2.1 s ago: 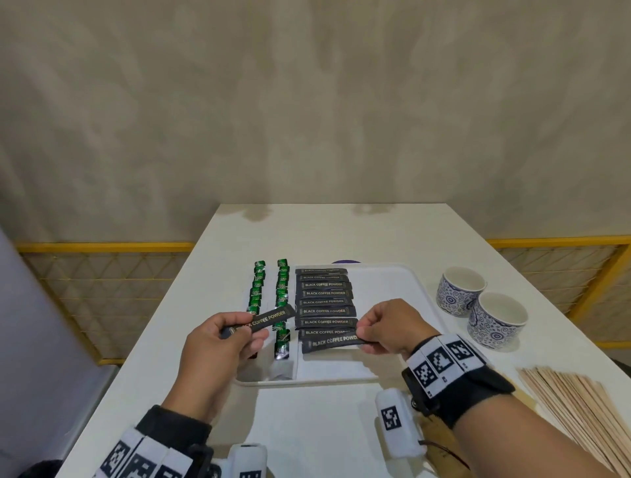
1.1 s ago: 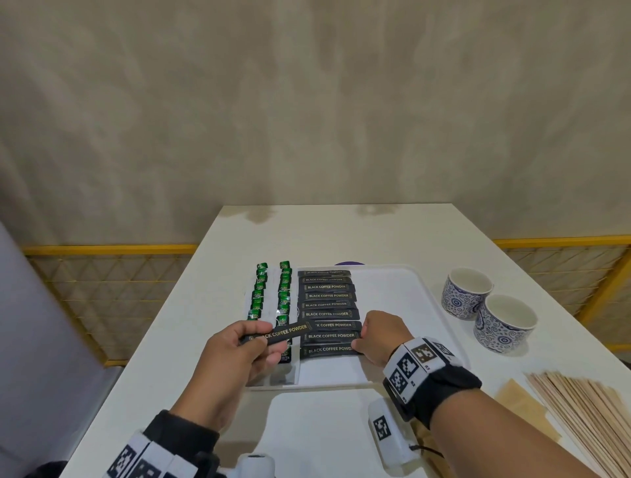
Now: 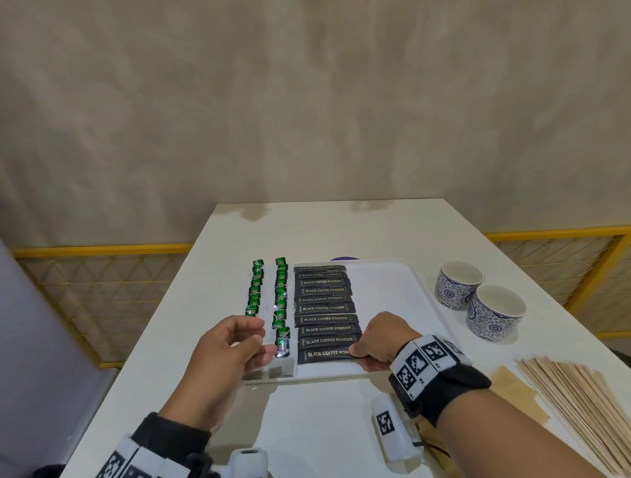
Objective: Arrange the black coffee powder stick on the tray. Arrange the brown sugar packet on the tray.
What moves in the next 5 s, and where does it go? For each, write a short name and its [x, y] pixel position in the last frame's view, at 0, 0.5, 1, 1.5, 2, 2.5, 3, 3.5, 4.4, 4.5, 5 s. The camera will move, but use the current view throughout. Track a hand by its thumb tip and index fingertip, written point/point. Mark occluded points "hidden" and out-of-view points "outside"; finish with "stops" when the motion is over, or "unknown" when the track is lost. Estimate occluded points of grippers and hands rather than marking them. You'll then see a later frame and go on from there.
black coffee powder stick: [328, 354] [328, 354] [344, 355] stops
bunch of brown sugar packets: hidden hidden [433, 420] [433, 420] [441, 416] [441, 425] [410, 431] [395, 395] [411, 441] [410, 440] [392, 402]
small bunch of brown sugar packets: hidden hidden hidden [472, 416] [480, 416] [479, 406] [463, 410] [467, 406] [441, 408] [440, 408] [439, 398]
left hand: [256, 339]/[264, 326] [258, 340]/[265, 327] [282, 336]/[290, 328] [337, 354]/[346, 350] [465, 453]/[436, 395] [461, 460]/[441, 410] [442, 453]/[414, 427] [430, 400]/[413, 382] [449, 462]/[434, 432] [446, 457]/[432, 430] [402, 418]/[410, 393]
right hand: [351, 348]/[362, 350] [348, 351]/[360, 346] [415, 288]/[427, 302] [487, 392]/[504, 401] outside/[497, 426] [490, 464]/[482, 428] [484, 470]/[474, 438] [499, 463]/[480, 419] [443, 432]/[426, 380] [442, 428]/[420, 378] [445, 411]/[437, 381]

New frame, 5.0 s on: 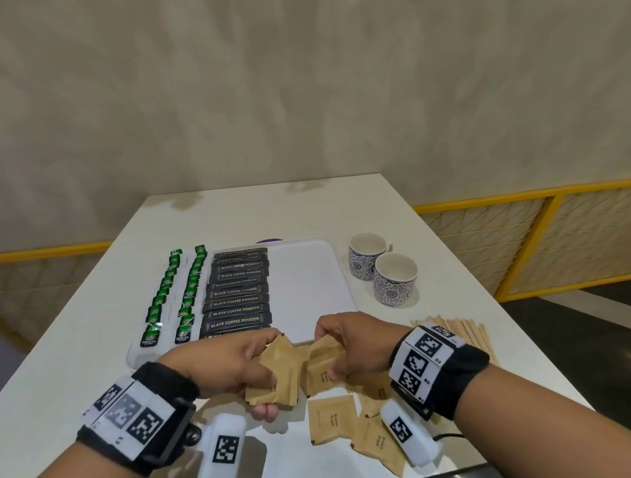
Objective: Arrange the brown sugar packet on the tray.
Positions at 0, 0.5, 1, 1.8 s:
bunch of brown sugar packets: [274, 373] [283, 343] [277, 338] [272, 327]
small bunch of brown sugar packets: [321, 364] [292, 331] hidden hidden
left hand: [276, 385]/[293, 362] [277, 342]/[307, 313] [291, 323]/[306, 303] [277, 317]/[291, 299]
right hand: [327, 374]/[320, 348] [302, 346]/[282, 314] [298, 344]/[250, 287] [399, 467]/[383, 443]

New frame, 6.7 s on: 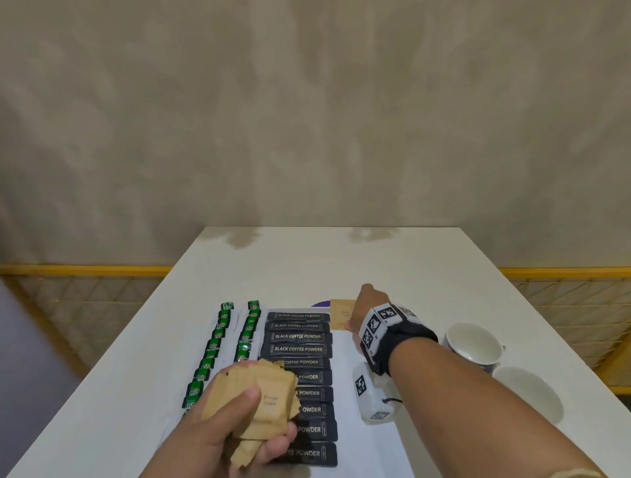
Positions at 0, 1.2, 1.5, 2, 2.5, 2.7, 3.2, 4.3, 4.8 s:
bunch of brown sugar packets: [255, 402] [283, 337] [282, 338] [274, 341] [275, 345] [277, 348] [276, 347] [273, 356] [274, 356]
brown sugar packet: [266, 400] [302, 333] [310, 339] [351, 333] [344, 329] [344, 328] hidden [340, 322] [340, 322]
brown sugar packet: hidden hidden hidden hidden hidden [295, 340] [307, 342] [347, 341] [344, 339]
left hand: [312, 374]/[307, 349] [298, 333]/[289, 310] [296, 333]/[290, 318] [286, 339]/[280, 319] [287, 341]/[282, 321] [291, 346]/[287, 325] [309, 347]/[284, 322] [290, 348]/[284, 331] [290, 351]/[286, 333]
right hand: [352, 315]/[360, 305] [307, 321]/[316, 311] [313, 340]/[316, 319] [351, 329]/[356, 322] [349, 323]/[359, 316] [352, 322]/[362, 309] [314, 343]/[318, 336] [350, 340]/[356, 320] [348, 337]/[357, 318]

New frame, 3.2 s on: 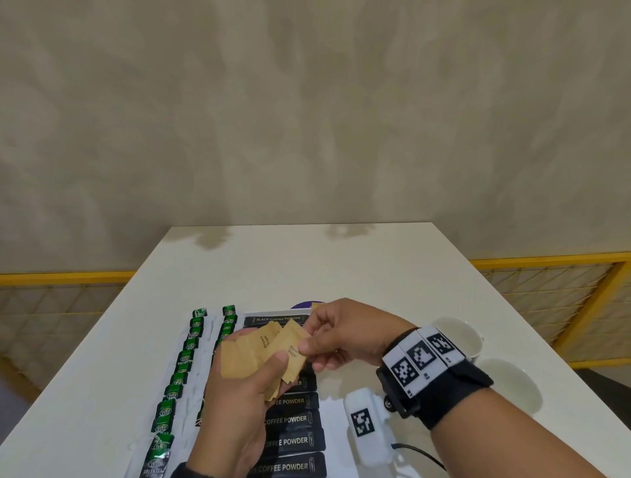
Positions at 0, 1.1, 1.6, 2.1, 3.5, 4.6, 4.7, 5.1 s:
bunch of brown sugar packets: [256, 356] [254, 365] [255, 365] [267, 365] [258, 369] [260, 371] [261, 371] [269, 373]
brown sugar packet: [292, 350] [331, 343] [328, 341] stops
brown sugar packet: hidden hidden hidden [290, 351] [334, 359] stops
left hand: [292, 353]/[264, 328] [272, 356]/[264, 337] [272, 359]/[267, 340] [273, 369]/[270, 340] [275, 369]/[263, 343] [280, 373]/[268, 343] [281, 375]/[269, 345] [276, 379]/[279, 343]
right hand: [297, 348]/[302, 341] [333, 341]/[338, 320] [331, 338]/[339, 318] [317, 321]/[323, 330] [347, 369]/[351, 372] [334, 363]/[342, 342] [333, 360]/[340, 339] [337, 348]/[343, 329]

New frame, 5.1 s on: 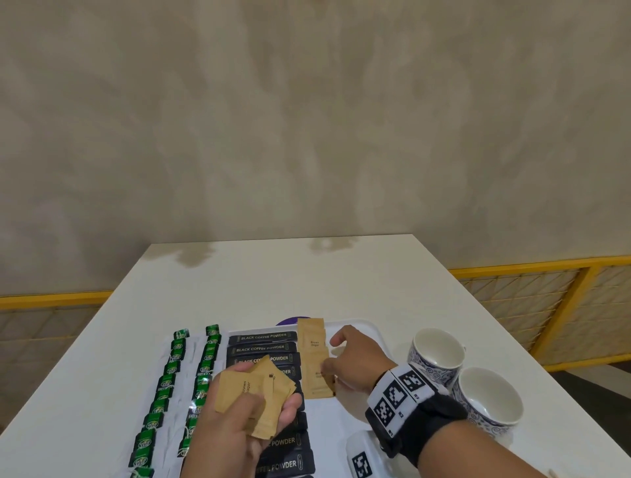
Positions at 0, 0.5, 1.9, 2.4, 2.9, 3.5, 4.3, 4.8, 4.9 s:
bunch of brown sugar packets: [255, 394] [273, 403] [256, 402] [261, 403] [257, 391] [246, 390] [250, 391] [272, 402] [276, 405]
brown sugar packet: [240, 391] [265, 386] [320, 393] stops
brown sugar packet: hidden hidden hidden [262, 420] [287, 410] [333, 415] [323, 419] [320, 415] [320, 415]
brown sugar packet: hidden hidden hidden hidden hidden [249, 407] [256, 405] [287, 422] [296, 427]
left hand: [262, 400]/[265, 362] [294, 399]/[281, 375] [267, 395]/[255, 370] [255, 418]/[264, 375] [280, 407]/[256, 365] [251, 390]/[238, 368] [256, 395]/[245, 367] [287, 408]/[274, 382] [291, 409]/[281, 386]
right hand: [324, 364]/[330, 344] [276, 386]/[280, 351] [336, 391]/[338, 393] [326, 393]/[347, 411] [278, 412]/[296, 407] [335, 410]/[346, 426] [333, 416]/[345, 423] [297, 375]/[300, 379] [301, 384]/[309, 385]

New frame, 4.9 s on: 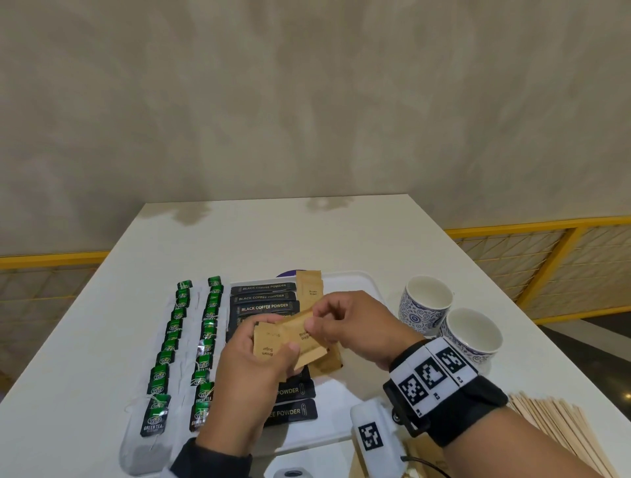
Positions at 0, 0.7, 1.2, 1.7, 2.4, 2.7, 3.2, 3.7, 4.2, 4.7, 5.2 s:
brown sugar packet: [304, 337] [328, 371] stops
brown sugar packet: [269, 341] [257, 344] [274, 345] [299, 341] [330, 365] [348, 390] [334, 399] [335, 407] stops
left hand: [294, 344]/[284, 323] [258, 340]/[260, 318] [260, 337]/[272, 313] [291, 338]/[284, 312] [308, 357]/[297, 313] [286, 338]/[289, 310] [267, 342]/[279, 313] [294, 347]/[296, 316] [304, 337]/[298, 308] [309, 334]/[302, 307] [337, 370]/[353, 346]
right hand: [302, 322]/[310, 323] [333, 356]/[344, 368] [332, 356]/[344, 370] [327, 310]/[329, 316] [333, 357]/[328, 349] [347, 380]/[358, 378] [333, 379]/[351, 366] [343, 370]/[352, 366] [351, 357]/[343, 340] [354, 338]/[348, 334] [393, 329]/[383, 304]

